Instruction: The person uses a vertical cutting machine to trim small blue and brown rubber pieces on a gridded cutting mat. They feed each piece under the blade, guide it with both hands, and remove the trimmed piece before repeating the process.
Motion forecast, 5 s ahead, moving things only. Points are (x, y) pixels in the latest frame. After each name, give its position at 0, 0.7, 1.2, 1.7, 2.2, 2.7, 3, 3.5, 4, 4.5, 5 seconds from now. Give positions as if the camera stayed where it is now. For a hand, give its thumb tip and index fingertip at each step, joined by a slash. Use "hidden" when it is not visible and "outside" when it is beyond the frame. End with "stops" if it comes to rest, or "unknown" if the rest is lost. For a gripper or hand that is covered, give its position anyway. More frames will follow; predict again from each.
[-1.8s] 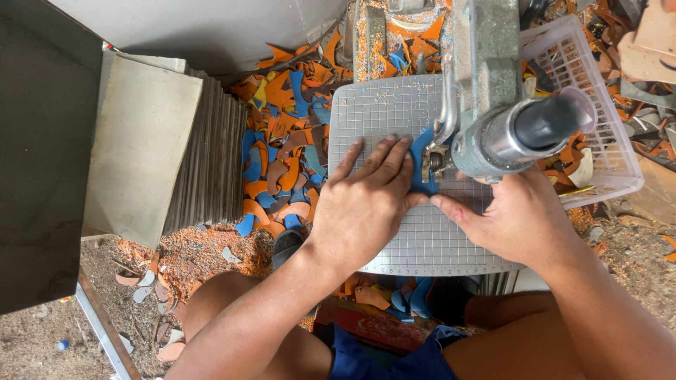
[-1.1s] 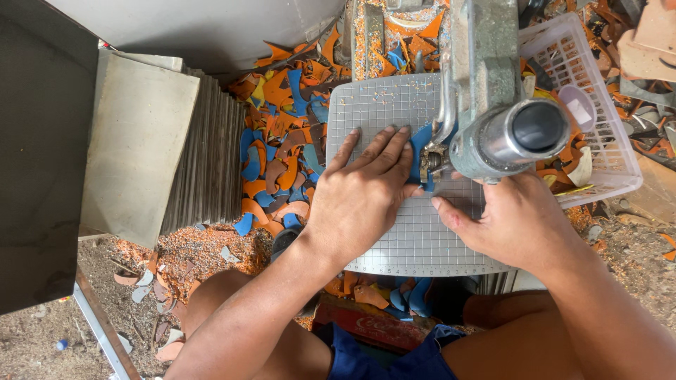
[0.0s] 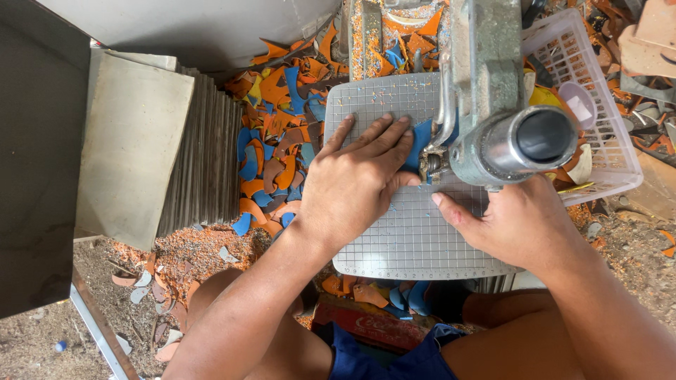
blue curved rubber piece: (420, 141) (421, 136) (421, 133) (391, 122) (275, 141) hidden hidden hidden hidden hidden hidden
brown curved rubber piece: hidden hidden hidden hidden hidden hidden hidden hidden (424, 224) (428, 208) (442, 207)
left hand: (417, 183)/(410, 136) (418, 178)/(416, 140) (416, 177)/(415, 137) (376, 166)/(376, 136) (289, 160)/(245, 110) (363, 271)/(381, 248) (376, 252)/(389, 228) (408, 313)/(423, 290) (421, 249)/(406, 194) (442, 247)/(402, 195) (461, 246)/(417, 196)
right hand: (441, 203)/(455, 169) (439, 201)/(453, 172) (439, 197)/(452, 168) (451, 195)/(458, 167) (530, 131)/(523, 119) (514, 171)/(550, 113) (528, 200)/(568, 135) (526, 199)/(555, 130) (484, 245)/(485, 198) (466, 258)/(452, 222) (484, 239)/(469, 218)

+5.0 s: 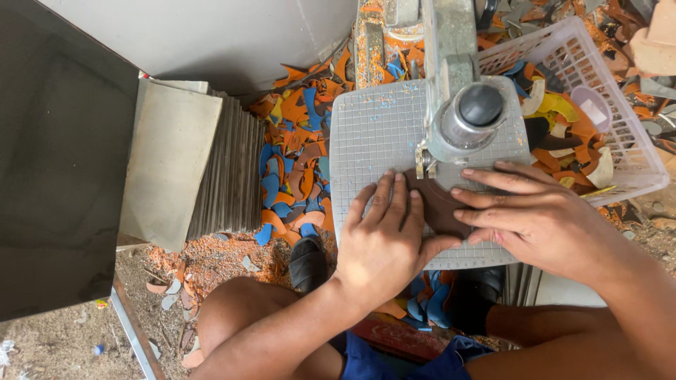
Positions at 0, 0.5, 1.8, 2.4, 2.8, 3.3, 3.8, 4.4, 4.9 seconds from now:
brown curved rubber piece: (436, 206) (433, 204) (436, 205) (432, 203) (427, 199) (420, 194) (412, 186) (415, 181) (413, 175)
left hand: (454, 242)/(411, 196) (450, 240)/(407, 196) (437, 242)/(407, 188) (427, 239)/(404, 179) (415, 233)/(403, 171) (404, 223)/(403, 163) (400, 230)/(387, 183) (421, 217)/(397, 184) (417, 212)/(396, 176)
right hand: (480, 238)/(464, 217) (475, 231)/(457, 213) (469, 228)/(465, 200) (461, 226)/(461, 199) (455, 222)/(453, 201) (437, 218)/(446, 203) (424, 220)/(444, 201) (441, 217)/(461, 171) (438, 212)/(457, 174)

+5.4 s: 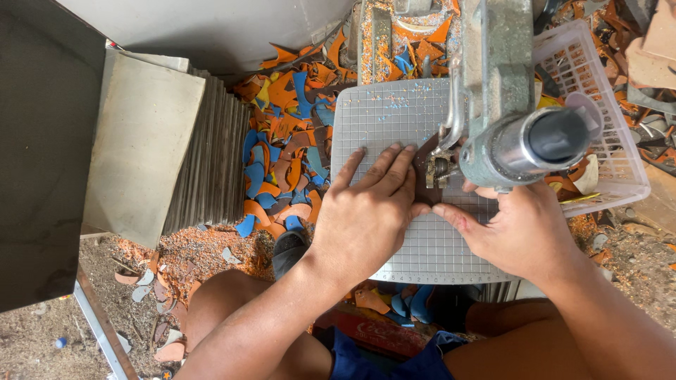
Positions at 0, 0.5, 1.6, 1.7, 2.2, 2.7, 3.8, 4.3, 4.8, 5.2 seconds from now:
brown curved rubber piece: (424, 173) (422, 166) (425, 158) (425, 158) (426, 152) (427, 144) (267, 168) hidden hidden hidden
left hand: (422, 209)/(408, 173) (418, 200)/(410, 163) (417, 191)/(415, 149) (418, 192)/(415, 149) (418, 188)/(416, 144) (417, 185)/(423, 151) (283, 192)/(237, 164) (393, 276)/(398, 260) (403, 293)/(413, 274) (462, 310)/(472, 296)
right hand: (443, 213)/(468, 185) (440, 209)/(464, 188) (440, 211)/(465, 190) (440, 211)/(464, 189) (440, 210)/(463, 186) (438, 208)/(464, 180) (530, 162)/(542, 143) (604, 179)/(612, 159) (615, 195)/(652, 171) (559, 190)/(589, 163)

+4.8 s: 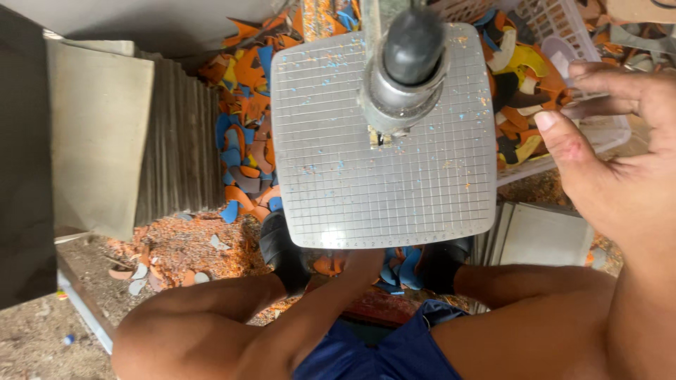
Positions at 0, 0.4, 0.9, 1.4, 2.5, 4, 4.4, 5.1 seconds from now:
brown curved rubber piece: hidden (396, 220) (357, 181) (378, 177) (387, 181) (379, 170) (373, 170) (364, 164)
left hand: (381, 261)/(391, 241) (387, 266)/(395, 251) (373, 225)/(326, 166) (392, 216)/(351, 165) (395, 215)/(360, 160) (389, 214)/(355, 177) (375, 213)/(347, 176) (355, 208)/(337, 172)
right hand: (551, 123)/(587, 88) (481, 124)/(508, 88) (418, 215)/(406, 183) (423, 213)/(407, 188) (416, 207)/(408, 177) (403, 211)/(409, 176) (398, 208)/(411, 183) (375, 205)/(390, 176)

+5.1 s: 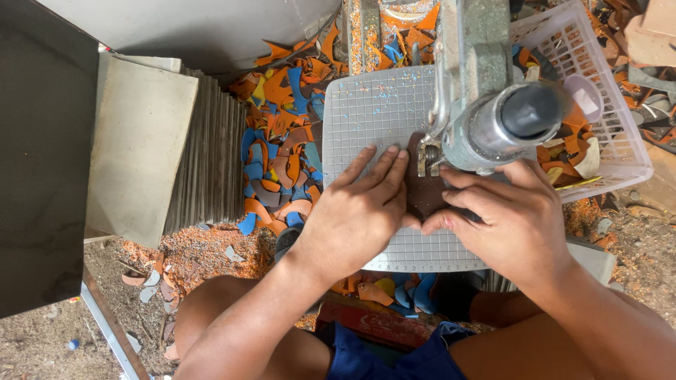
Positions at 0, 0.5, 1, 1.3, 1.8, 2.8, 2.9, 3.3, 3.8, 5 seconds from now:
brown curved rubber piece: (423, 186) (415, 180) (411, 176) (408, 172) (407, 168) (413, 163) (412, 162) (410, 157) (410, 148) (411, 137)
left hand: (412, 226)/(395, 191) (398, 221)/(389, 175) (393, 211)/(388, 168) (391, 206)/(388, 167) (390, 201)/(392, 156) (419, 199)/(394, 159) (419, 197)/(395, 158) (414, 189)/(394, 150) (411, 184)/(396, 143) (414, 174)/(398, 128)
right hand: (431, 224)/(448, 199) (415, 221)/(443, 194) (412, 214)/(437, 192) (410, 211)/(434, 192) (406, 209)/(436, 187) (427, 227)/(448, 162) (426, 226)/(448, 162) (422, 220)/(450, 160) (416, 218)/(451, 162) (415, 204)/(458, 157)

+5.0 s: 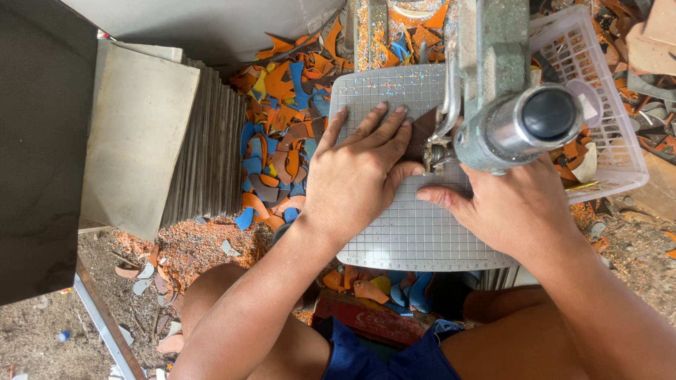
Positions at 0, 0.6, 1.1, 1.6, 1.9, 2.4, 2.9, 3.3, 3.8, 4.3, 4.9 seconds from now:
brown curved rubber piece: (420, 134) (420, 125) (415, 117) (335, 120) hidden hidden hidden hidden hidden hidden hidden
brown curved rubber piece: hidden hidden hidden hidden hidden hidden hidden (467, 269) (428, 208) (429, 197) (431, 196)
left hand: (422, 171)/(407, 124) (423, 168)/(418, 132) (412, 158)/(403, 122) (334, 148)/(311, 99) (290, 220)/(260, 212) (361, 249)/(354, 242) (415, 302)/(417, 294) (427, 275)/(456, 266) (421, 247)/(403, 184) (429, 226)/(405, 190) (431, 223)/(407, 191)
right hand: (421, 201)/(465, 156) (421, 195)/(465, 145) (435, 203)/(465, 131) (496, 147)/(511, 132) (541, 132)/(574, 96) (607, 165)/(629, 139) (591, 160)/(618, 139) (565, 161)/(595, 136) (478, 237)/(484, 186) (473, 240)/(449, 217) (474, 237)/(453, 215)

